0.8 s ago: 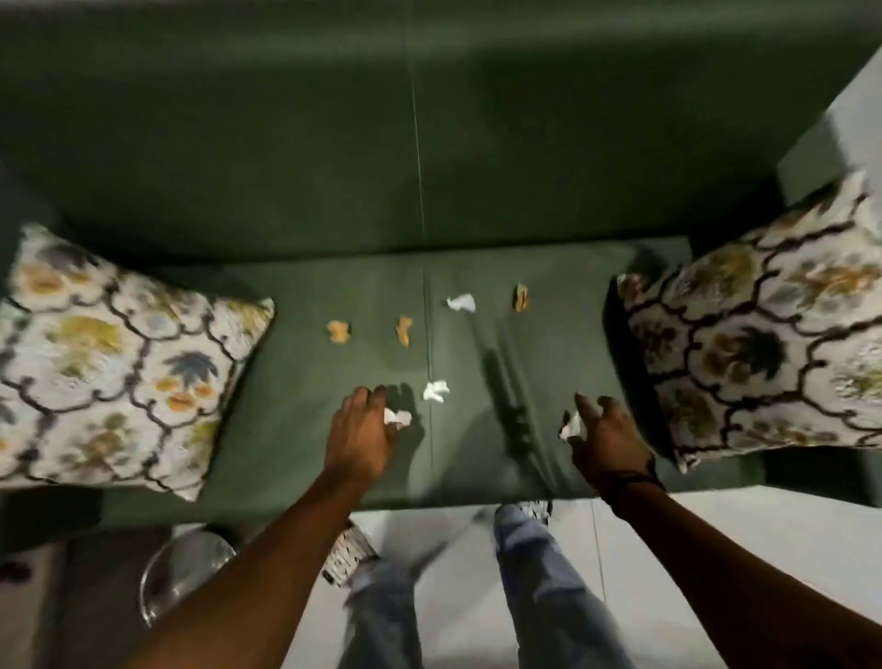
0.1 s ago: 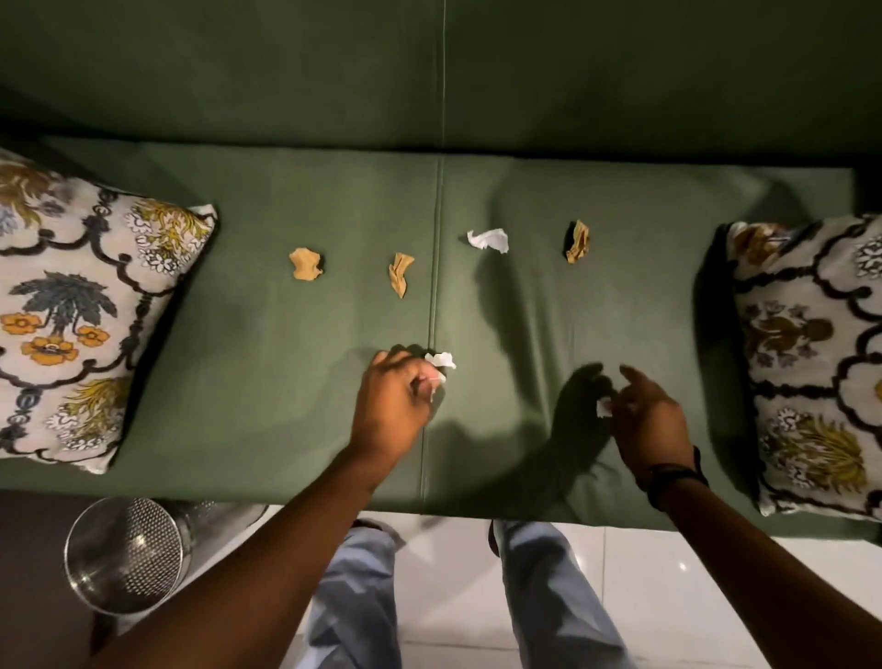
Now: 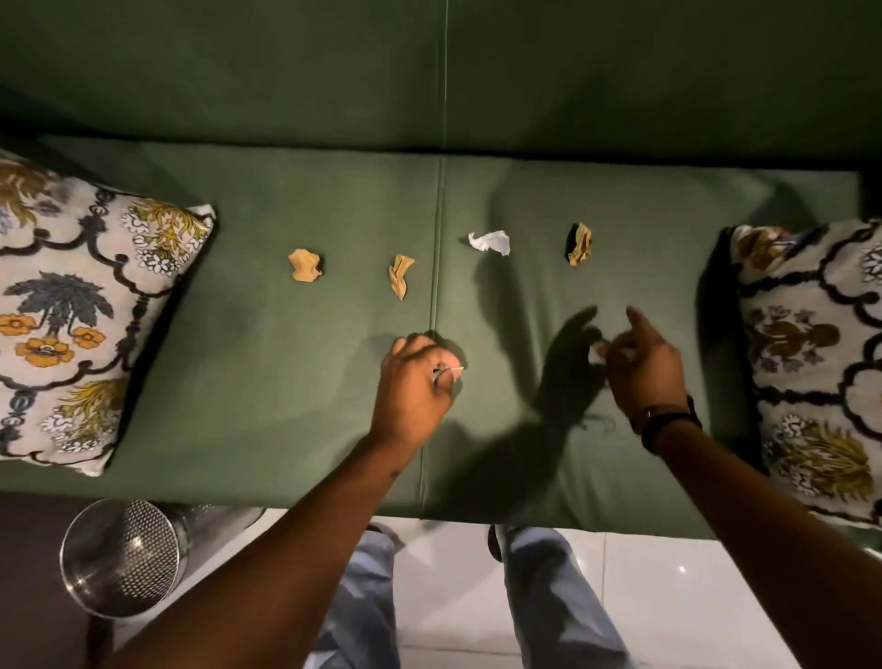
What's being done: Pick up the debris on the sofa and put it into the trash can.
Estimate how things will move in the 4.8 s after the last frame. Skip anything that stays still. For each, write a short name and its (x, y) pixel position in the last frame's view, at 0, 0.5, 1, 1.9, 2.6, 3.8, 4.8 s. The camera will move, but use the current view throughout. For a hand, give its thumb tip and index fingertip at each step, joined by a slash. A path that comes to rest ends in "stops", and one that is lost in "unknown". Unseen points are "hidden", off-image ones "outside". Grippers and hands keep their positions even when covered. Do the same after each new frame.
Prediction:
crumpled white paper scrap: (444, 374) (372, 416) (302, 458) hidden hidden hidden hidden
crumpled white paper scrap: (429, 373) (381, 411) (329, 453) hidden hidden hidden hidden
crumpled white paper scrap: (598, 353) (573, 262) (564, 264) hidden hidden hidden hidden
left hand: (445, 376)/(451, 372) (446, 388)/(446, 374) (306, 462)/(308, 460) (90, 586)/(99, 574) (321, 268)/(315, 259) (73, 576)/(87, 570) (310, 359)/(264, 328)
right hand: (612, 348)/(630, 308) (578, 252)/(583, 251) (574, 269)/(568, 265) (118, 549)/(127, 551) (478, 247)/(484, 238) (77, 566)/(85, 554) (357, 277)/(359, 262)

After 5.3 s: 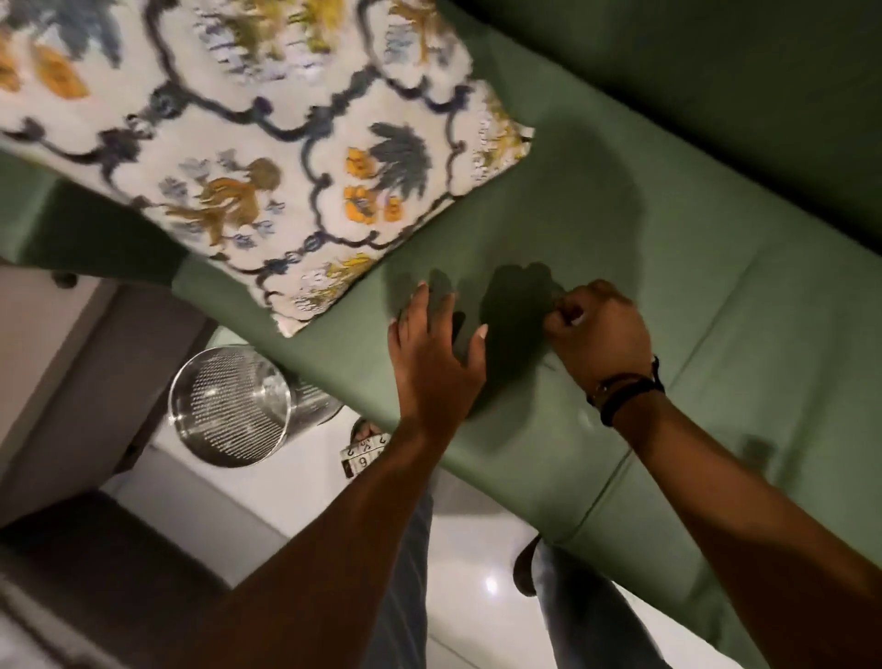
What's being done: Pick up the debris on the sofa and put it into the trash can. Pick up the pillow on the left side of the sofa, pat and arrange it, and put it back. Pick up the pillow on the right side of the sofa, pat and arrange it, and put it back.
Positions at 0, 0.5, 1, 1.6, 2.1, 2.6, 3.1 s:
floral patterned pillow: (269, 131) (269, 131) (230, 84) outside (881, 258) stops
left hand: (480, 327)/(449, 295) (170, 402)/(158, 395) (217, 190)/(147, 174) outside (611, 172)/(484, 119) outside outside
right hand: (558, 312)/(564, 325) (210, 406)/(230, 397) outside (602, 28)/outside (750, 217)/(849, 196) outside outside

